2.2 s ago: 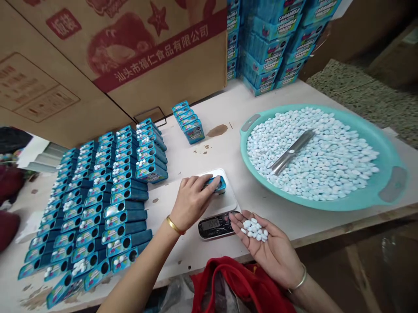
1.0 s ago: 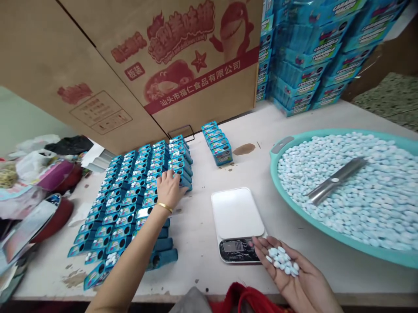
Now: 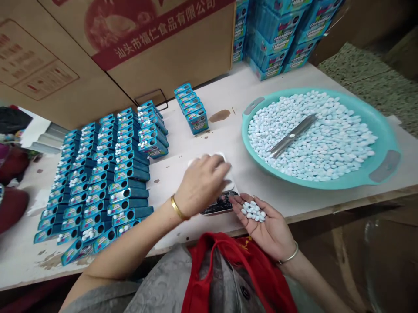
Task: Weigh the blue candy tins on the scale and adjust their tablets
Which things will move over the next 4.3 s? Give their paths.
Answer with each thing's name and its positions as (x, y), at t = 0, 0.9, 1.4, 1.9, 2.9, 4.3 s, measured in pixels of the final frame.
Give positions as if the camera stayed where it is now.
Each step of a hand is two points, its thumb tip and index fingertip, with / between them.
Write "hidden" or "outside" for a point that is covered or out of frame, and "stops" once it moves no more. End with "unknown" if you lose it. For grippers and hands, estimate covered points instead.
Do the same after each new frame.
blue candy tin: (205, 166) (207, 166) (207, 166) (208, 165) (211, 169) (200, 130)
handful of pale blue tablets: (253, 211) (248, 206) (247, 202) (244, 198) (239, 185) (256, 208)
left hand: (230, 183)/(229, 172) (235, 191)/(240, 185) (226, 173)/(230, 169) (213, 175)/(203, 151) (207, 174)/(211, 162) (183, 174)/(182, 167)
right hand: (252, 199)/(246, 194) (246, 195)/(242, 190) (246, 192)/(240, 187) (241, 188)/(236, 184) (238, 173)/(233, 166) (251, 192)/(242, 188)

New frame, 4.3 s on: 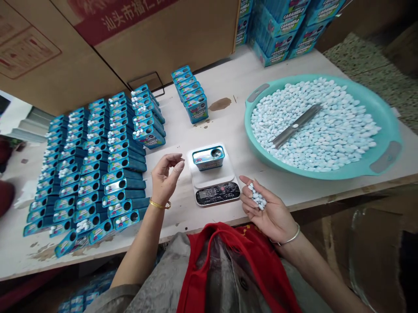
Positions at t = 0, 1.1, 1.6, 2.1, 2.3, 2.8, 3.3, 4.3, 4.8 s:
blue candy tin: (129, 219) (129, 219) (137, 228) (192, 173) (218, 158) (212, 157) (212, 157) (211, 155) (254, 100)
handful of pale blue tablets: (257, 197) (247, 191) (238, 205) (245, 209) (256, 204) (253, 199) (251, 197) (241, 181) (280, 126)
left hand: (182, 163)/(181, 156) (184, 126)/(181, 110) (154, 233)/(142, 223) (197, 179)/(195, 177) (219, 161)/(218, 159) (184, 164)/(182, 157) (191, 170)/(192, 160) (214, 165)/(201, 134) (254, 107)/(272, 96)
right hand: (252, 181)/(243, 177) (240, 176)/(233, 175) (228, 192)/(222, 192) (238, 195)/(230, 193) (249, 190)/(240, 187) (250, 188)/(243, 184) (249, 187)/(241, 181) (238, 169)/(231, 166) (287, 108)/(288, 99)

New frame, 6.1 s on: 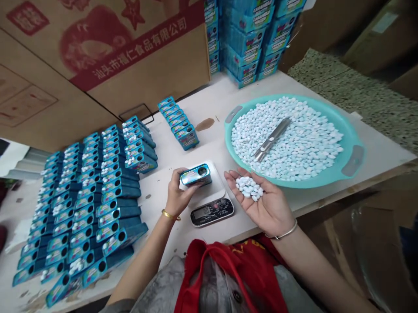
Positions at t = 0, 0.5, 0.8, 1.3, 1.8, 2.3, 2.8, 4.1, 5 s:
blue candy tin: (196, 177) (199, 180) (199, 180) (199, 180) (199, 180) (199, 180) (199, 180) (195, 162) (190, 146)
handful of pale blue tablets: (249, 188) (250, 217) (255, 220) (243, 214) (236, 207) (258, 222) (251, 221) (247, 215) (242, 215)
left hand: (200, 183)/(189, 173) (247, 235)/(247, 221) (255, 231)/(254, 229) (236, 218)/(238, 218) (198, 177)/(203, 175) (252, 224)/(252, 220) (241, 220)/(242, 220) (195, 168)/(192, 156) (142, 167)/(142, 166)
right hand: (250, 176)/(241, 170) (248, 204)/(239, 197) (250, 212)/(245, 206) (239, 202)/(234, 196) (237, 194)/(232, 193) (249, 211)/(241, 202) (245, 209)/(239, 201) (245, 204)/(238, 200) (237, 205)/(231, 200)

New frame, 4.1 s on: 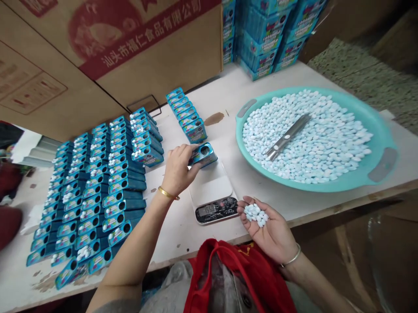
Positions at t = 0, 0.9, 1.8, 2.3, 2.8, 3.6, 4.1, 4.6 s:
blue candy tin: (203, 156) (199, 139) stops
blue candy tin: (148, 156) (149, 157) (210, 175) (210, 175) (210, 175) (210, 175) (210, 175) (206, 170)
handful of pale blue tablets: (256, 215) (250, 213) (269, 215) (261, 217) (252, 214) (251, 211) (244, 205) (237, 187)
left hand: (202, 162)/(200, 150) (148, 159)/(148, 157) (193, 150)/(191, 152) (177, 178)/(178, 171) (192, 184)/(196, 176) (215, 170)/(213, 171) (216, 169)/(213, 169) (208, 177)/(212, 166)
right hand: (254, 202)/(247, 198) (245, 203)/(240, 197) (266, 203)/(259, 197) (259, 204)/(251, 197) (248, 202)/(240, 196) (248, 200)/(240, 194) (241, 195)/(232, 192) (237, 172)/(231, 168)

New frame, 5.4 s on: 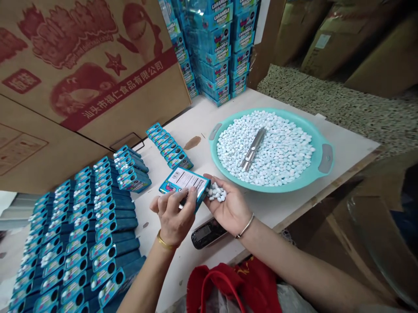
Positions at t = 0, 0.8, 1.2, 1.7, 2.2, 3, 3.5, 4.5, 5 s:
blue candy tin: (185, 186) (201, 196) (201, 196) (201, 196) (195, 204) (195, 210) (184, 220) (186, 224) (184, 236)
handful of pale blue tablets: (216, 192) (242, 206) (237, 212) (236, 227) (234, 243) (226, 240) (211, 231) (220, 229) (237, 237)
left hand: (189, 197)/(199, 190) (180, 210)/(178, 192) (168, 204)/(171, 195) (166, 240)/(158, 222) (194, 239)/(176, 219) (189, 238)/(184, 226) (182, 241)/(189, 235) (186, 237)/(180, 229) (179, 245)/(166, 224)
right hand: (212, 179)/(208, 174) (241, 197)/(235, 193) (237, 203)/(232, 199) (235, 218)/(228, 214) (231, 230)/(223, 229) (223, 225)/(215, 225) (206, 216)/(203, 215) (218, 218)/(213, 215) (235, 226)/(227, 220)

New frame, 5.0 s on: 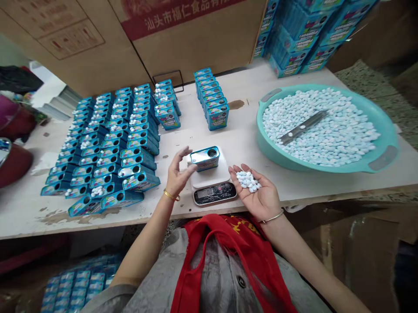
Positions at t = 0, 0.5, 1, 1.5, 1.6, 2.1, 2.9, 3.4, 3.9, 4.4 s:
blue candy tin: (205, 159) (205, 159) (205, 159) (208, 151) (216, 129) (217, 123) stops
blue candy tin: (168, 117) (168, 117) (168, 117) (168, 117) (168, 117) (168, 117) (217, 155) (210, 158) stops
handful of pale blue tablets: (248, 181) (251, 185) (246, 187) (249, 183) (247, 181) (254, 179) (256, 184) (259, 188) (256, 188) (250, 184)
left hand: (196, 166)/(189, 148) (175, 165)/(178, 160) (204, 171)/(190, 143) (211, 155)/(210, 141) (215, 135)/(216, 122) (195, 110)/(190, 100) (217, 158)/(214, 159) (188, 146)/(185, 143) (190, 160)/(188, 155) (202, 172)/(203, 158)
right hand: (250, 172)/(245, 166) (254, 176)/(247, 169) (248, 177)/(242, 171) (250, 174)/(244, 168) (249, 171)/(244, 166) (254, 171)/(248, 164) (257, 176)/(251, 169) (261, 179)/(255, 172) (258, 178)/(251, 172) (251, 175)/(245, 169)

